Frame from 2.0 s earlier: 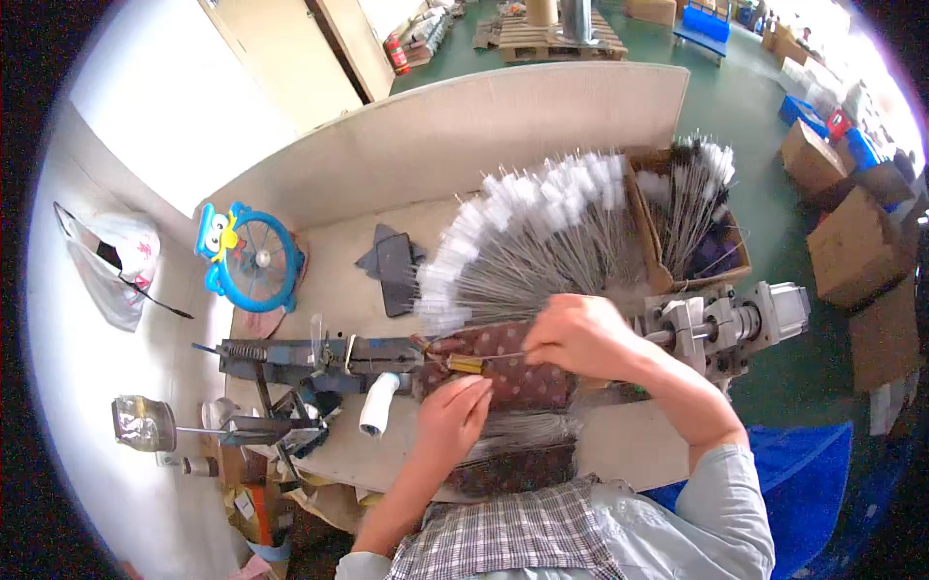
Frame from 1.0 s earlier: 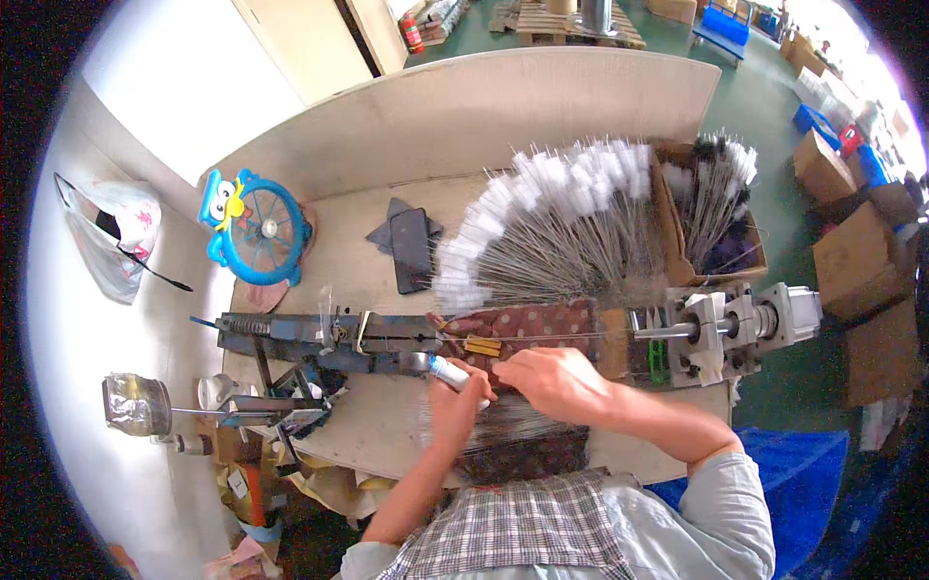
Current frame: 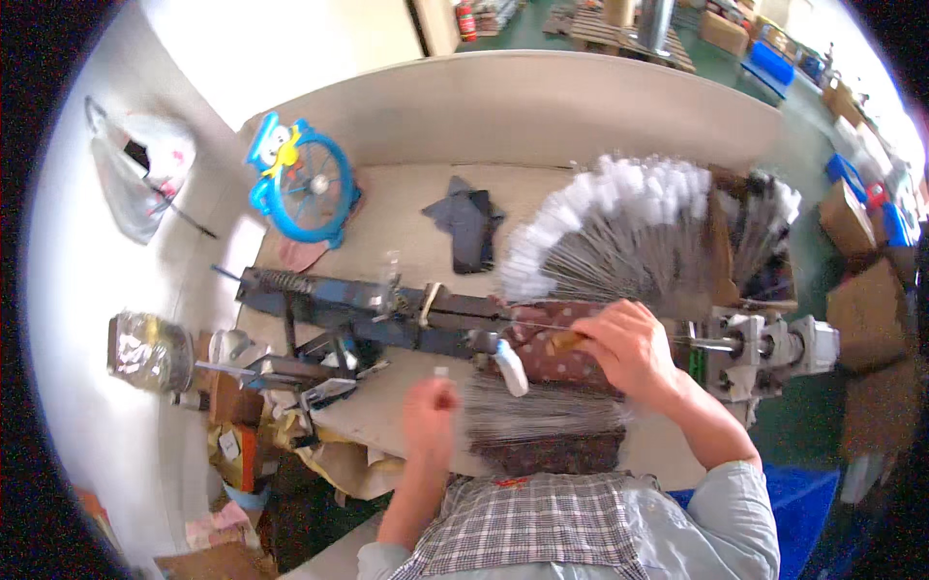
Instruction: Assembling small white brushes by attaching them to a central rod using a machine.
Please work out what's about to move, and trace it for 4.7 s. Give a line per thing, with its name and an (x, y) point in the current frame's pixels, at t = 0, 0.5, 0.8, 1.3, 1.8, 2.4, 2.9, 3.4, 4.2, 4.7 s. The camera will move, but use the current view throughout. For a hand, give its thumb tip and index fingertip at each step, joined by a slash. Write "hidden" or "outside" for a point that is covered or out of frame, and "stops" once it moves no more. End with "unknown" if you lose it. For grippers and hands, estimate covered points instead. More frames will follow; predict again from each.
small yellow spreader tool: (566, 341) (584, 340) (529, 315) (545, 329) hidden hidden hidden hidden (547, 332) (547, 332)
wire brush stem: (566, 328) (566, 328) (566, 328) (566, 328) (566, 328) hidden hidden hidden (575, 335) (607, 331)
white bristle tuft: (441, 374) (582, 322) (540, 321) (536, 325) (538, 323) (538, 324) (535, 328) (536, 325) (560, 324) (560, 324)
left hand: (447, 386)/(450, 390) (566, 339)/(571, 340) (517, 329)/(530, 336) (496, 325)/(530, 324) (519, 332)/(522, 325) (522, 333)/(525, 324) (522, 333)/(531, 327) (525, 331)/(529, 326) (472, 332)/(522, 318) (498, 368)/(509, 349)
right hand: (588, 344)/(580, 326) (604, 344)/(600, 329) (550, 320)/(547, 307) (545, 339)/(548, 310) (546, 344)/(541, 322) (551, 345)/(546, 321) (554, 343)/(553, 324) (555, 342)/(551, 323) (585, 345)/(588, 338) (629, 429)/(633, 418)

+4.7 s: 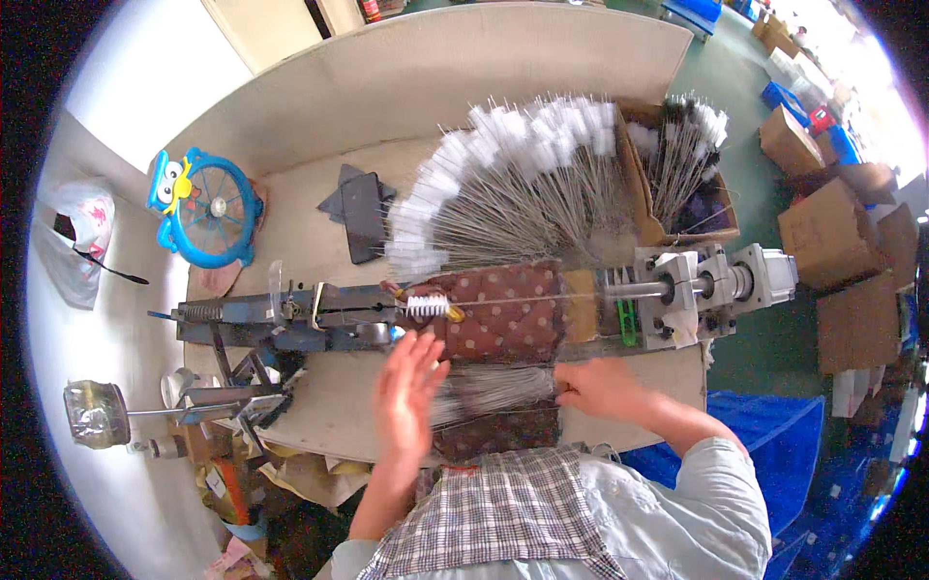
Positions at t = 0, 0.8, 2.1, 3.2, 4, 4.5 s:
white lever handle: (398, 336) (398, 336) (398, 336) (398, 336) (422, 352) (404, 345)
wire brush stem: (501, 299) (501, 299) (497, 208) hidden hidden hidden
wire brush stem: hidden (551, 361) (569, 255) (506, 319) (531, 294) (452, 302)
white bristle tuft: (427, 306) (427, 306) (475, 191) hidden hidden hidden
left hand: (398, 358)/(413, 334) (330, 398)/(341, 391) (515, 247)/(514, 218) (465, 319)/(486, 317) (431, 342)/(421, 362) (440, 344)/(425, 347)
right hand: (564, 395)/(568, 382) (600, 377)/(586, 366) (586, 265)/(590, 265) (551, 318)/(543, 312) (419, 309)/(419, 300) (455, 324)/(445, 309)

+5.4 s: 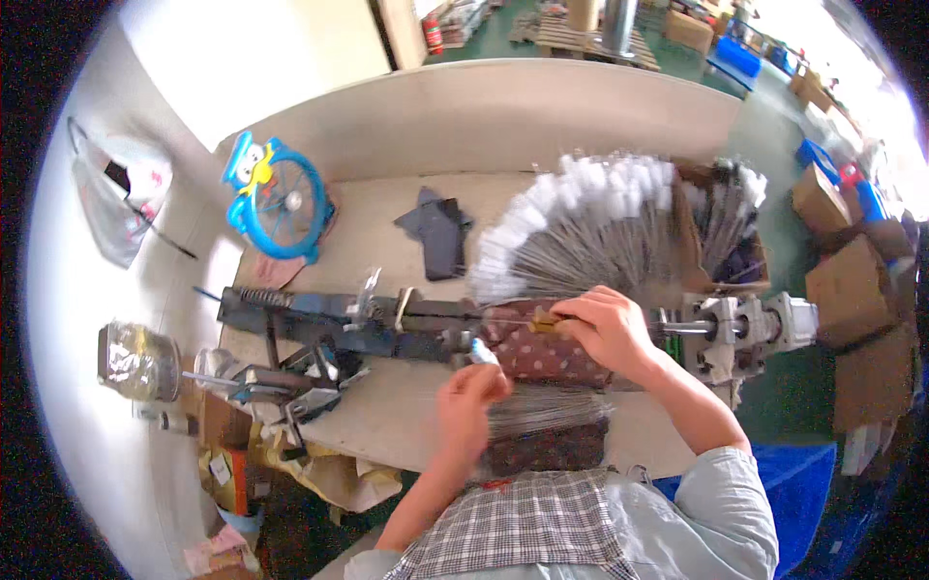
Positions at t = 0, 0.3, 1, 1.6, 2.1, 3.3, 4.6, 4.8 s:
small yellow spreader tool: (547, 319) (557, 336) (512, 329) hidden hidden hidden (514, 336) (514, 336)
white bristle tuft: (478, 349) (554, 322) (502, 324) (502, 323) (504, 323) (513, 324) (525, 321) (525, 321)
left hand: (486, 370)/(494, 368) (545, 336)/(552, 335) (493, 328)/(515, 338) (485, 331)/(497, 328) (503, 330)/(502, 331) (492, 331)/(499, 332) (436, 378)/(439, 363) (304, 421)/(314, 421)
right hand: (564, 329)/(560, 310) (577, 339)/(574, 323) (518, 322)/(522, 318) (516, 337)/(513, 314) (527, 340)/(520, 321) (519, 338)/(518, 312) (580, 400)/(582, 395) (590, 393)/(589, 392)

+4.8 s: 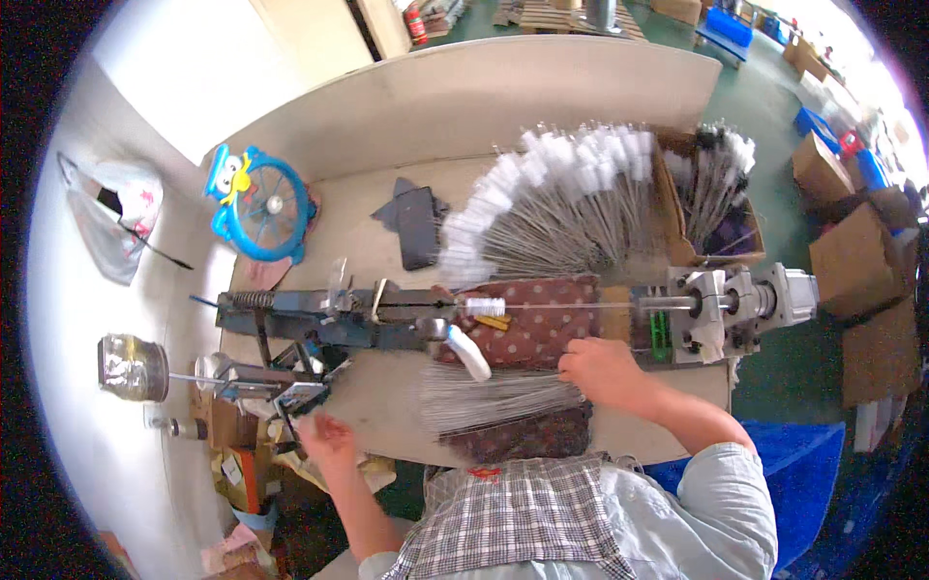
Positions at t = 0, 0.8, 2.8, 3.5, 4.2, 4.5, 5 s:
white lever handle: (467, 352) (467, 352) (386, 349) (457, 347) stops
small yellow spreader tool: (492, 320) (492, 320) (492, 320) (492, 320) (498, 325) (505, 324) (527, 343)
wire brush stem: hidden (565, 370) (548, 304) (534, 305) stops
left hand: (299, 417)/(309, 417) (384, 397)/(391, 382) (379, 346)/(410, 357) (491, 353)/(487, 346) (295, 437)/(284, 440) (339, 394)/(356, 391) (349, 373)/(357, 375)
right hand: (574, 375)/(573, 374) (618, 368)/(608, 362) (461, 312)/(468, 307) (518, 354)/(503, 341) (503, 336)/(499, 321) (508, 335)/(506, 320) (546, 346)/(530, 332)

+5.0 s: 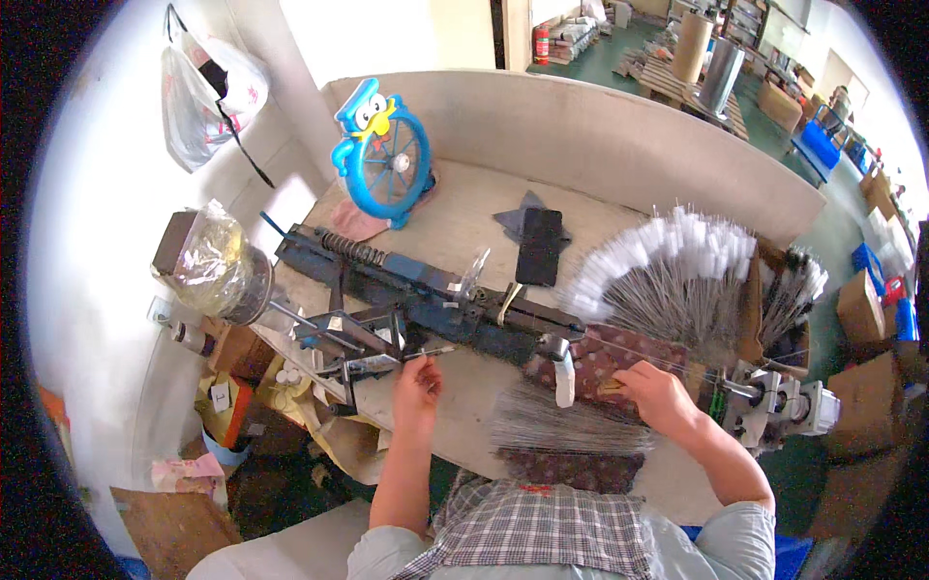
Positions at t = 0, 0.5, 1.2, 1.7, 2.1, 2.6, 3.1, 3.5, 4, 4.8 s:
small yellow spreader tool: (611, 387) (644, 356) (604, 328) (603, 347) hidden hidden hidden hidden hidden hidden
white bristle tuft: (437, 351) (647, 356) (622, 339) (621, 338) (637, 339) (632, 341) (624, 341) (625, 342) stops
left hand: (420, 359)/(426, 363) (609, 364)/(615, 368) (583, 348)/(588, 353) (567, 337)/(592, 342) (573, 346)/(581, 351) (582, 350)/(581, 346) (572, 346)/(577, 352) (577, 347)/(579, 351) (587, 351)/(585, 347) (586, 346)/(588, 339)
right hand: (629, 395)/(621, 379) (659, 362)/(659, 347) (621, 335)/(623, 324) (605, 349)/(607, 338) (600, 361)/(606, 340) (608, 363)/(608, 344) (598, 361)/(608, 337) (606, 363)/(607, 344) (607, 366)/(610, 345) (619, 365)/(626, 344)

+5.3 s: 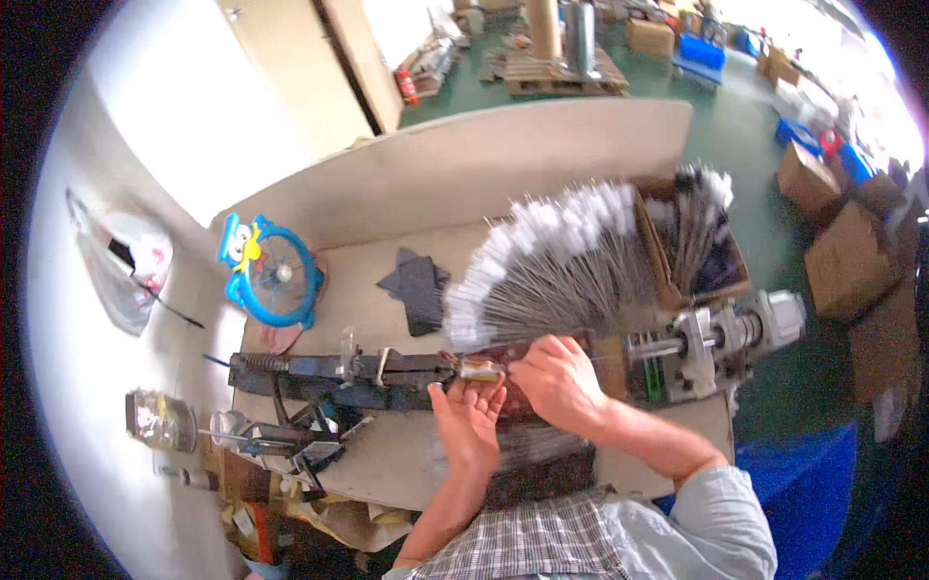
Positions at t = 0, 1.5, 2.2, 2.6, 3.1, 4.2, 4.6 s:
white lever handle: hidden (446, 396) (395, 406) (395, 406) (395, 406) (451, 400) (466, 409)
small yellow spreader tool: (480, 371) (480, 371) (480, 371) (480, 371) (480, 371) (482, 375) (498, 396)
wire brush stem: (514, 367) (537, 355) (549, 256) (534, 288) hidden hidden hidden
wire brush stem: hidden (550, 421) (563, 293) (600, 321) (468, 371) (551, 358) (551, 358)
white bristle tuft: (480, 370) (480, 370) (501, 216) (490, 262) hidden hidden hidden
left hand: (428, 385)/(474, 368) (440, 390)/(465, 393) (604, 347)/(601, 337) (587, 331)/(585, 327) (476, 435)/(475, 424) (482, 407)/(470, 408) (346, 434)/(359, 436)
right hand: (524, 380)/(519, 373) (594, 426)/(585, 416) (622, 321)/(609, 307) (615, 329)/(614, 320) (495, 377)/(493, 370) (498, 385)/(486, 374) (508, 404)/(503, 394)

